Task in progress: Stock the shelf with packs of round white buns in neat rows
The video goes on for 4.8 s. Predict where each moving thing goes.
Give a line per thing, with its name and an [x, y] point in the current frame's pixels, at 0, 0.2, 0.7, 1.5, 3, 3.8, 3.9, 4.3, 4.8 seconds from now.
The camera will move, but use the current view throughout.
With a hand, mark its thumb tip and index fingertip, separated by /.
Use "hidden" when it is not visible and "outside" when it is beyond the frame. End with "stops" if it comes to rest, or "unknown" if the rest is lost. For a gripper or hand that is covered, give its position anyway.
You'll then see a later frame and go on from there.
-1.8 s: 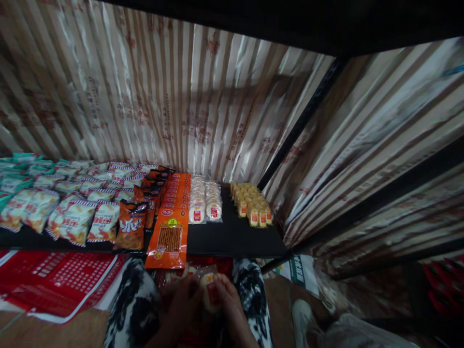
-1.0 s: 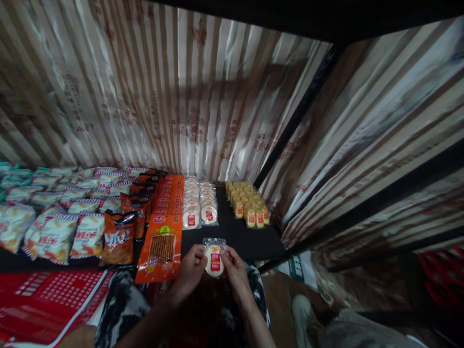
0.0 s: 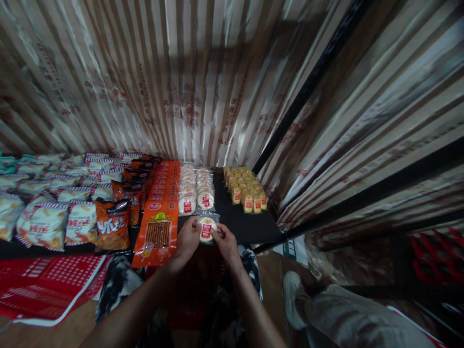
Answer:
wrapped round white bun pack with red label: [207, 228] [207, 226] [208, 220] [208, 213] [207, 207] stops
left hand: [199, 225]/[200, 219] [198, 225]/[198, 218] [200, 228]/[200, 217] [204, 232]/[204, 215] [205, 230]/[208, 216] stops
right hand: [210, 229]/[211, 225] [212, 227]/[213, 224] [213, 221]/[213, 218] [213, 213]/[214, 210] [212, 208]/[213, 202] stops

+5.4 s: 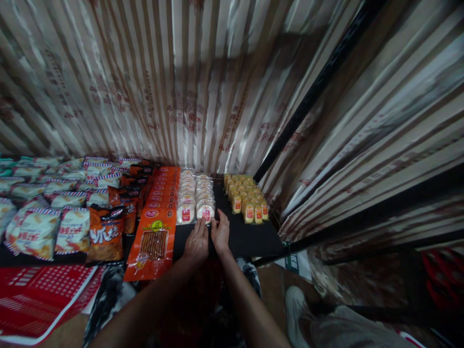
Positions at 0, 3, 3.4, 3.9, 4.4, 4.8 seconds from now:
right hand: [215, 219]/[217, 210] [176, 288]/[171, 291] [184, 286]/[180, 290] [194, 282]/[191, 279] unknown

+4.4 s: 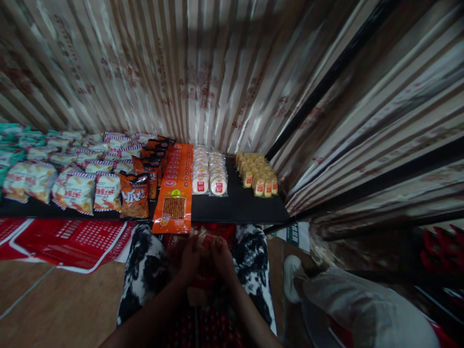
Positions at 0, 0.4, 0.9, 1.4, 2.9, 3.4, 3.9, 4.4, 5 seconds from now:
wrapped round white bun pack with red label: [205, 242] [207, 243] [212, 240] [210, 231] [205, 195] [203, 193] [202, 191] stops
left hand: [199, 247]/[198, 236] [206, 248]/[208, 239] [206, 243]/[208, 231] [201, 233]/[202, 222] [197, 202]/[199, 189] [197, 204]/[199, 191] [202, 206]/[204, 195] stops

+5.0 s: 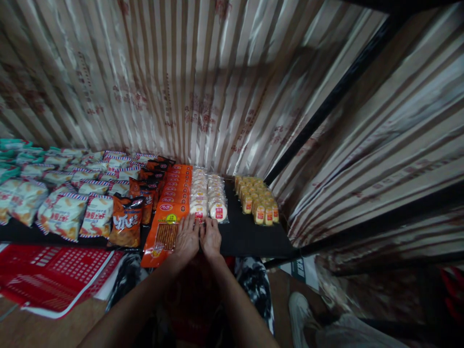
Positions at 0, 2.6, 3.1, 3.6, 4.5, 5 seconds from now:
wrapped round white bun pack with red label: hidden hidden hidden [187, 281] [201, 279] [199, 280]

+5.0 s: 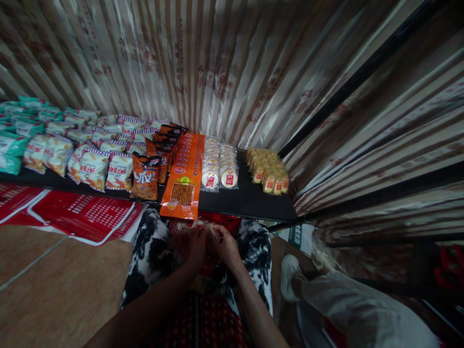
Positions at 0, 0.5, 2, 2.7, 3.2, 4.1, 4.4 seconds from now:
wrapped round white bun pack with red label: [210, 231] [212, 232] [224, 218] [225, 211] [226, 202] [233, 189] [233, 186]
left hand: [205, 230]/[209, 228] [205, 230]/[210, 229] [212, 212]/[217, 218] [219, 212]/[219, 210] [215, 205]/[215, 200] [226, 196]/[225, 185] [226, 195]/[229, 185]
right hand: [211, 234]/[211, 229] [211, 233]/[211, 229] [231, 207]/[229, 217] [234, 215]/[234, 213] [230, 203]/[229, 203] [238, 190]/[234, 192] [237, 187]/[235, 191]

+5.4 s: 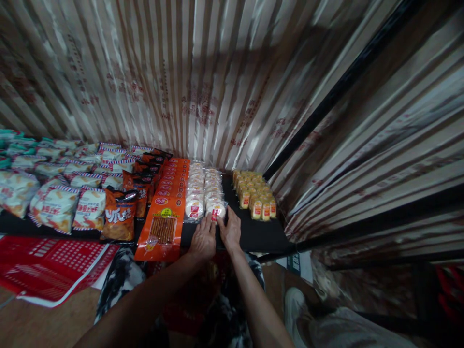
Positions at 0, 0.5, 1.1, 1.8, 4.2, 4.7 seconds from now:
left hand: [212, 237]/[215, 221] [214, 234]/[215, 219] [214, 236]/[215, 219] [214, 263]/[215, 242] unknown
right hand: [219, 217]/[226, 208] [218, 214]/[224, 206] [219, 214]/[226, 206] [216, 235]/[221, 223] unknown

